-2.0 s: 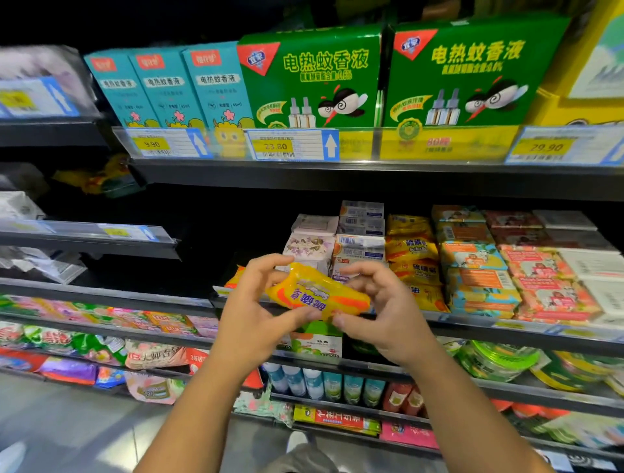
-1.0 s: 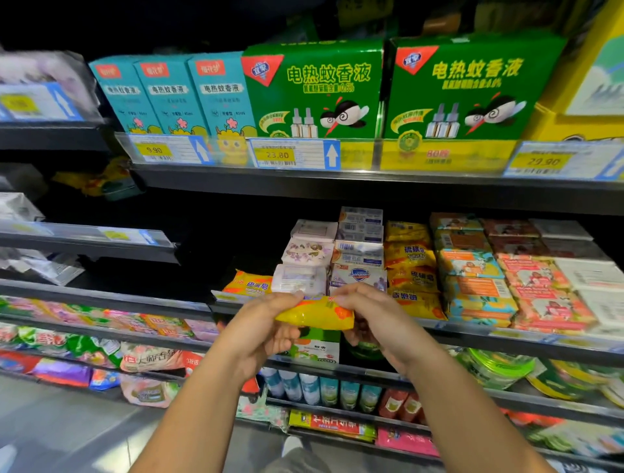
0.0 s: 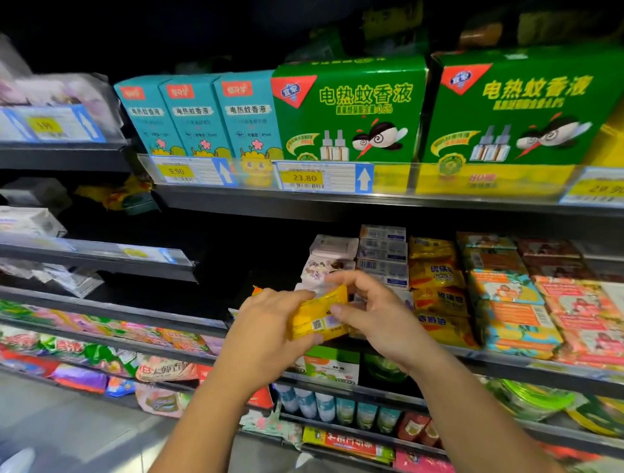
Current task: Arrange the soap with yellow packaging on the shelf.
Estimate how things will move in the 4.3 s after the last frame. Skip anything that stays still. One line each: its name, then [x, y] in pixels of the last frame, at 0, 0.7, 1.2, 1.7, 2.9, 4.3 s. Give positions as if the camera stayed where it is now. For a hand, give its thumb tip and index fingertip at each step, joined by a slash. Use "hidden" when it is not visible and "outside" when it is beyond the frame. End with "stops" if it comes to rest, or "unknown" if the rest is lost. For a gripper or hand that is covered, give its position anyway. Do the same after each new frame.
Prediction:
yellow sulfur soap packet: [319, 316] [278, 276] [287, 284] [278, 282] stops
yellow sulfur soap packet: [435, 273] [435, 273] [435, 273] [435, 273] [437, 277] [375, 338]
left hand: [324, 336]/[314, 294] [272, 274]/[277, 260] [278, 287]/[285, 273] [382, 281]/[376, 253] [397, 290]/[387, 259] [366, 343]/[353, 309]
right hand: [330, 307]/[325, 280] [315, 294]/[319, 264] [315, 295]/[318, 265] [436, 280]/[440, 263] [436, 295]/[446, 265] [394, 382]/[374, 318]

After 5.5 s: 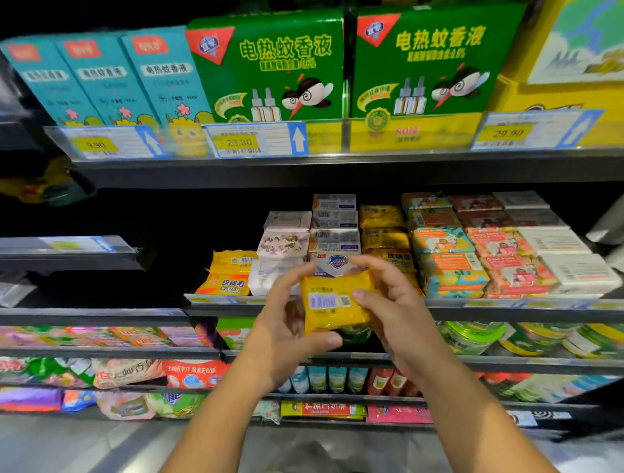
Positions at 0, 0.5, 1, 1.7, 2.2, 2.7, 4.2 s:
yellow sulfur soap packet: [337, 300] [327, 306] [348, 319] [325, 307] [320, 292] [303, 285] [234, 237]
left hand: [341, 336]/[317, 272] [319, 322]/[308, 306] [332, 341]/[335, 294] [337, 313]/[319, 285] [329, 318]/[306, 281] [287, 270]/[291, 277] [228, 248]/[222, 226]
right hand: [351, 291]/[346, 259] [337, 316]/[331, 297] [359, 297]/[359, 283] [320, 339]/[325, 299] [318, 303]/[332, 257] [316, 268]/[312, 282] [258, 264]/[270, 234]

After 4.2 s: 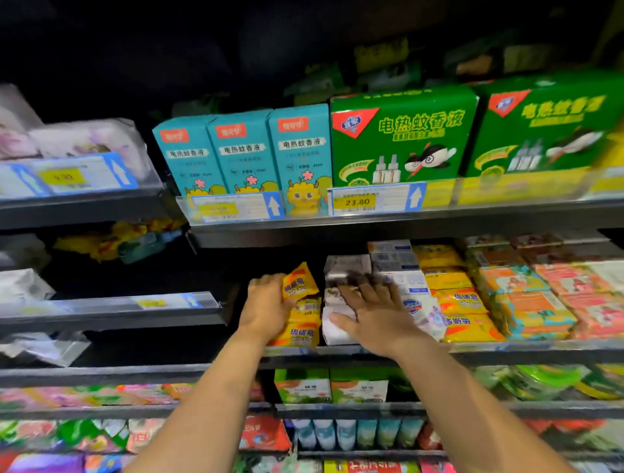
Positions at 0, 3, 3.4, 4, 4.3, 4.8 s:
yellow sulfur soap packet: [438, 256] [460, 272] [488, 304] [519, 335] [546, 339] [557, 316]
right hand: [334, 312]/[338, 281] [462, 295]/[459, 255] [482, 328]/[489, 287] [521, 329]/[501, 326] [555, 320]/[546, 313] [593, 304]/[548, 310]

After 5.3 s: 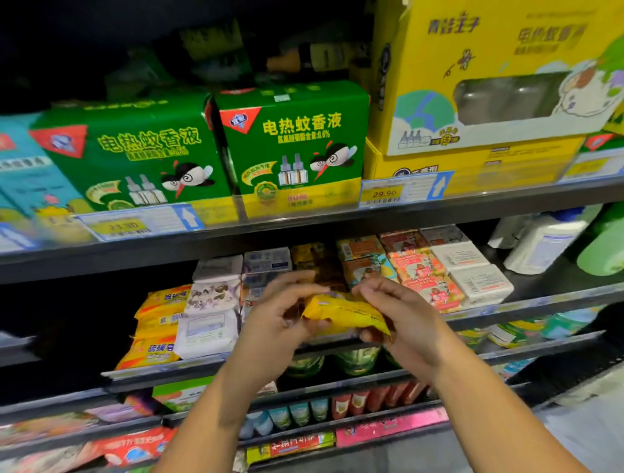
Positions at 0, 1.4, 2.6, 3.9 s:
yellow sulfur soap packet: [345, 314] [283, 337] [231, 357] [162, 354]
left hand: [325, 321]/[330, 290] [279, 375]/[276, 314] [255, 377]/[229, 330] [179, 367]/[167, 317]
right hand: [362, 290]/[354, 294] [312, 317]/[301, 295] [248, 357]/[253, 310] [178, 335]/[178, 312]

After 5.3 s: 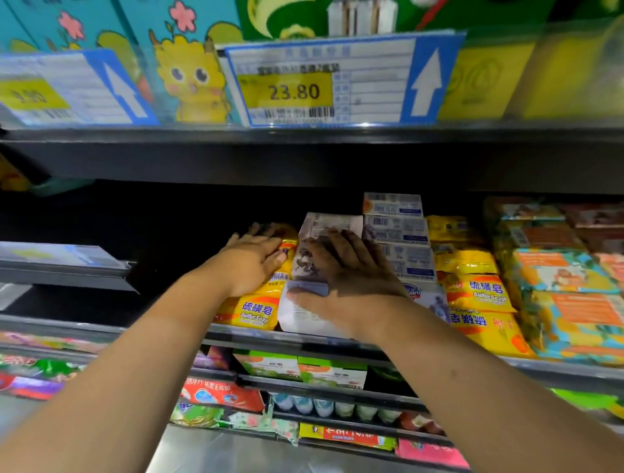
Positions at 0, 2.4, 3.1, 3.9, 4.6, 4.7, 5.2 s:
yellow sulfur soap packet: [451, 229] [458, 227] [578, 284] outside outside outside [437, 441]
left hand: [283, 250]/[281, 231] [412, 269]/[382, 232] [416, 275]/[409, 202] outside outside outside outside/[409, 385]
right hand: [286, 291]/[306, 234] [460, 241]/[456, 206] [584, 274]/[608, 242] outside outside unknown

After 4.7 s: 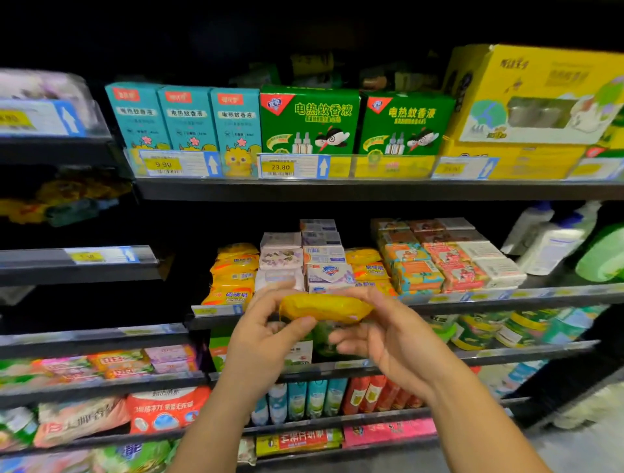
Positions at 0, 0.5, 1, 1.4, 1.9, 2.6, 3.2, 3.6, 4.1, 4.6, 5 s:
yellow sulfur soap packet: [326, 307] [341, 287] [321, 292] [324, 293] [340, 284] [321, 295] [312, 304] [305, 313] [308, 290] [272, 273] [230, 241]
left hand: [317, 316]/[310, 293] [340, 317]/[328, 260] [315, 299]/[309, 278] [321, 301]/[314, 281] [337, 321]/[321, 264] [333, 301]/[312, 267] [317, 325]/[302, 285] [288, 300]/[288, 309] [302, 318]/[297, 279] [274, 289]/[259, 267] [235, 254]/[214, 240]
right hand: [356, 293]/[332, 296] [351, 273]/[344, 270] [328, 289]/[326, 283] [343, 280]/[326, 277] [348, 272]/[343, 265] [314, 334]/[316, 312] [311, 305]/[314, 269] [313, 297]/[314, 299] [313, 271]/[307, 271] [295, 256]/[287, 252] [278, 273]/[280, 248]

